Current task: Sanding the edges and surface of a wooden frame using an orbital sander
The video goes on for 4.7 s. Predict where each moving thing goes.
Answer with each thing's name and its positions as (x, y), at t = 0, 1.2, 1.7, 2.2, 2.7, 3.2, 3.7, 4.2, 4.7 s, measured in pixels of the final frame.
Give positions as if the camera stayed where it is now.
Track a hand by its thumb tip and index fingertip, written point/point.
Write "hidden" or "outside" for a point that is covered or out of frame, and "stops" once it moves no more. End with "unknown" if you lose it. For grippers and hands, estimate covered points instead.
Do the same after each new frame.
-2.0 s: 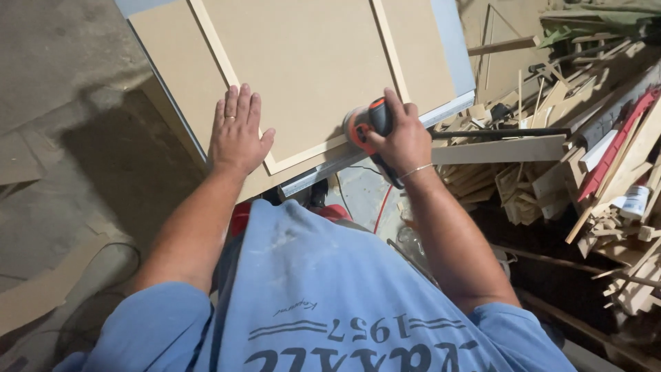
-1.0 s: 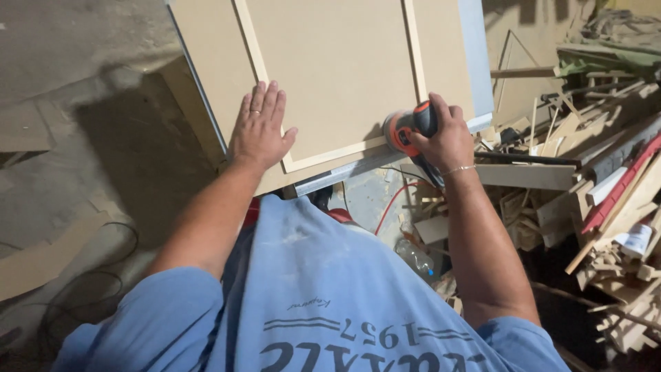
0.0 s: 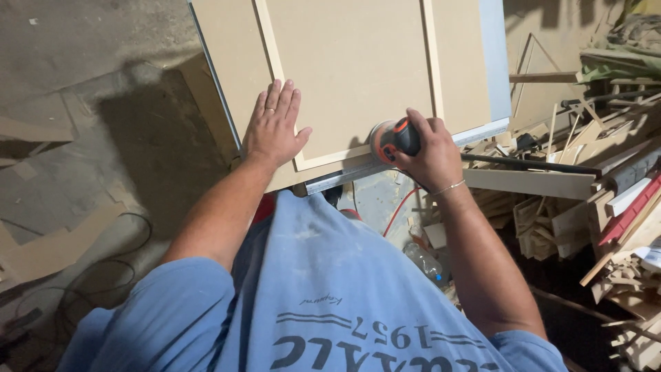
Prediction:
orange and black orbital sander: (393, 141) (338, 153) (322, 159) (317, 167) (324, 157) (326, 151) (323, 151) (332, 148) (345, 145)
right hand: (396, 158)/(409, 111) (342, 171)/(340, 128) (325, 178)/(324, 136) (320, 190)/(316, 147) (328, 176)/(329, 133) (331, 169)/(329, 128) (325, 166)/(324, 127) (335, 163)/(335, 123) (346, 160)/(352, 118)

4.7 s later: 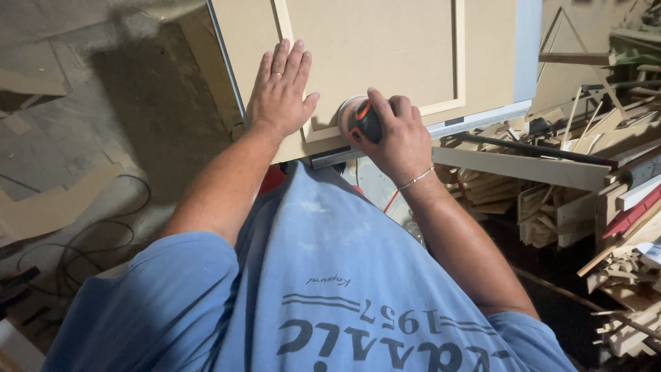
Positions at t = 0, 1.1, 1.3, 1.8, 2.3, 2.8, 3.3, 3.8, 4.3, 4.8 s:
orange and black orbital sander: (360, 121) (391, 114) (392, 113) (399, 112) (407, 112) (394, 115) (358, 125) (332, 135) (353, 124) (384, 115)
right hand: (360, 137)/(371, 92) (394, 130)/(411, 83) (395, 130)/(413, 81) (403, 130)/(421, 81) (409, 128)/(429, 80) (396, 131)/(414, 84) (360, 143)/(368, 98) (331, 155)/(334, 111) (354, 142)/(365, 94) (385, 133)/(404, 82)

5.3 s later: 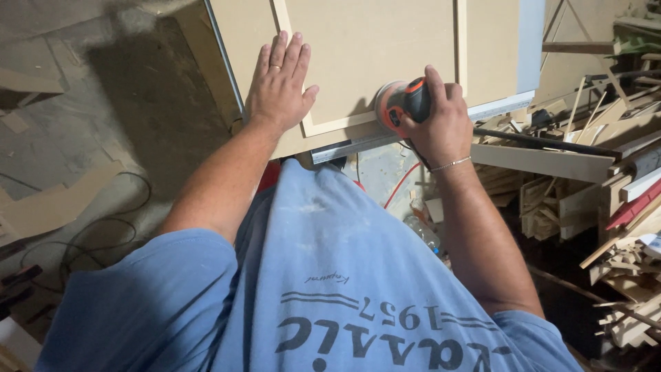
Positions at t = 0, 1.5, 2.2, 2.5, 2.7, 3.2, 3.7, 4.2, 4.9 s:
orange and black orbital sander: (404, 104) (448, 100) (432, 107) (444, 105) (452, 103) (427, 108) (379, 115) (414, 104) (451, 98)
right hand: (404, 120)/(429, 69) (452, 104)/(488, 57) (434, 115)/(467, 69) (447, 111)/(484, 65) (456, 108)/(492, 63) (426, 118)/(460, 71) (366, 137)/(389, 88) (403, 121)/(436, 76) (448, 107)/(488, 60)

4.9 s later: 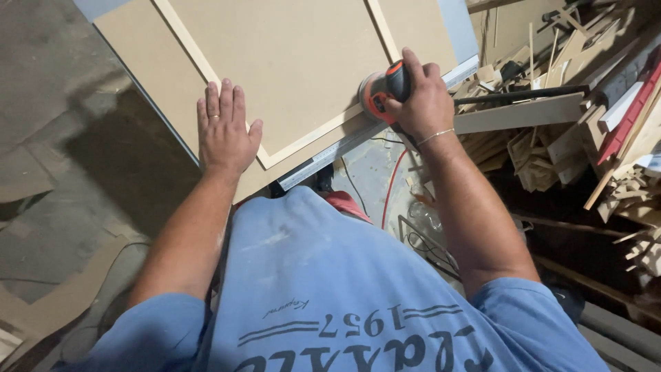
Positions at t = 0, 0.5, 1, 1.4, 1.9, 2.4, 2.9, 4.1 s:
orange and black orbital sander: (385, 94) (391, 91) (404, 86) (403, 80) (385, 88) (377, 100) (354, 112) (283, 159)
right hand: (385, 103)/(407, 50) (393, 95)/(415, 46) (409, 89)/(436, 39) (411, 84)/(432, 31) (388, 91)/(407, 38) (381, 106)/(396, 53) (359, 127)/(366, 71) (292, 182)/(271, 142)

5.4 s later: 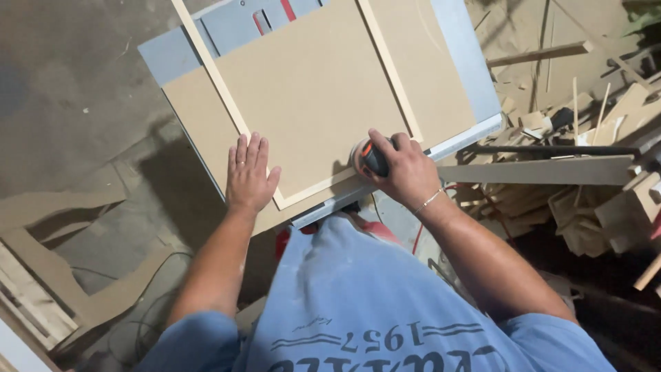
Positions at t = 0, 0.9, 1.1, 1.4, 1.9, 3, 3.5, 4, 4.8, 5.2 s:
orange and black orbital sander: (370, 157) (365, 162) (375, 156) (393, 145) (411, 136) (411, 107) (404, 100) (395, 79) (397, 69) (443, 64)
right hand: (372, 177)/(372, 134) (356, 191)/(349, 149) (364, 186)/(361, 142) (382, 176)/(383, 129) (408, 165)/(411, 121) (414, 122)/(422, 78) (411, 113)/(413, 65) (404, 88)/(404, 43) (405, 53)/(421, 42) (443, 66)/(457, 28)

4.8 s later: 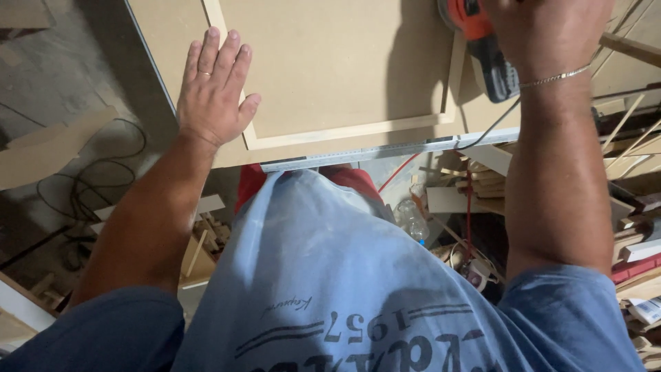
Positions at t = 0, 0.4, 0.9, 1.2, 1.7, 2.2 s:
orange and black orbital sander: (475, 21) (551, 61) (539, 125) (519, 115) (519, 91) (514, 86)
light wooden rectangular frame: (339, 57) (339, 57) (334, 33) (310, 33) (307, 50) (310, 102)
left hand: (260, 97)/(249, 46) (257, 97)/(250, 47) (228, 103)/(200, 90) (199, 126)/(184, 122) (173, 141)/(177, 136) (174, 168)/(165, 141)
right hand: outside (547, 60)/(615, 12) (534, 135)/(607, 97) (510, 133)/(572, 82) (511, 101)/(572, 51) (503, 102)/(557, 49)

